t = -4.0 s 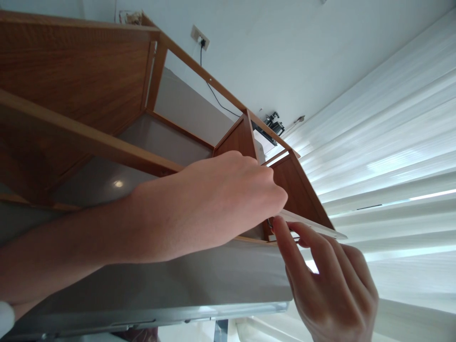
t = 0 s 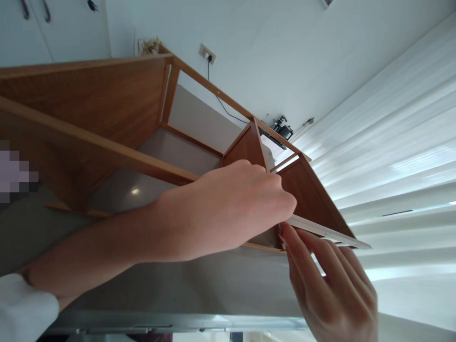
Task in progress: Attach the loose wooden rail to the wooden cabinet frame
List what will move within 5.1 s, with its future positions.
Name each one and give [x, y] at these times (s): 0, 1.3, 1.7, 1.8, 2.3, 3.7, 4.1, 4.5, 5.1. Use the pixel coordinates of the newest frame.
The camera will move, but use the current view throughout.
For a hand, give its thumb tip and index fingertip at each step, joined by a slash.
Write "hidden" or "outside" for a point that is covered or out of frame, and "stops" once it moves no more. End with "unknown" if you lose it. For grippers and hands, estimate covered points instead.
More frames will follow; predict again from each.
right hand: [292, 246]/[285, 228] [292, 243]/[284, 227] [298, 244]/[287, 227] [298, 245]/[286, 228] [303, 244]/[286, 225] [298, 246]/[284, 229] [296, 243]/[287, 228] [282, 241]/[278, 233] [283, 244]/[280, 232]

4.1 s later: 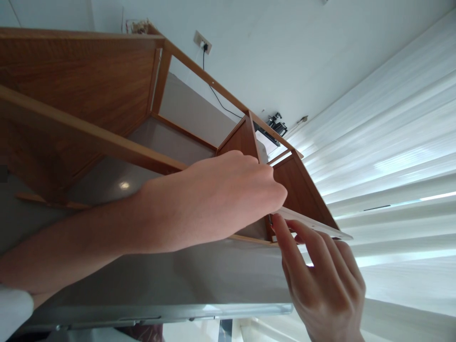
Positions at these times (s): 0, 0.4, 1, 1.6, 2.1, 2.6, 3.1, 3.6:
right hand: [285, 235]/[277, 220] [272, 234]/[268, 226] [272, 237]/[270, 225] [282, 234]/[276, 220] [267, 233]/[265, 226] [267, 236]/[268, 228] [282, 235]/[273, 219] [269, 231]/[265, 224]

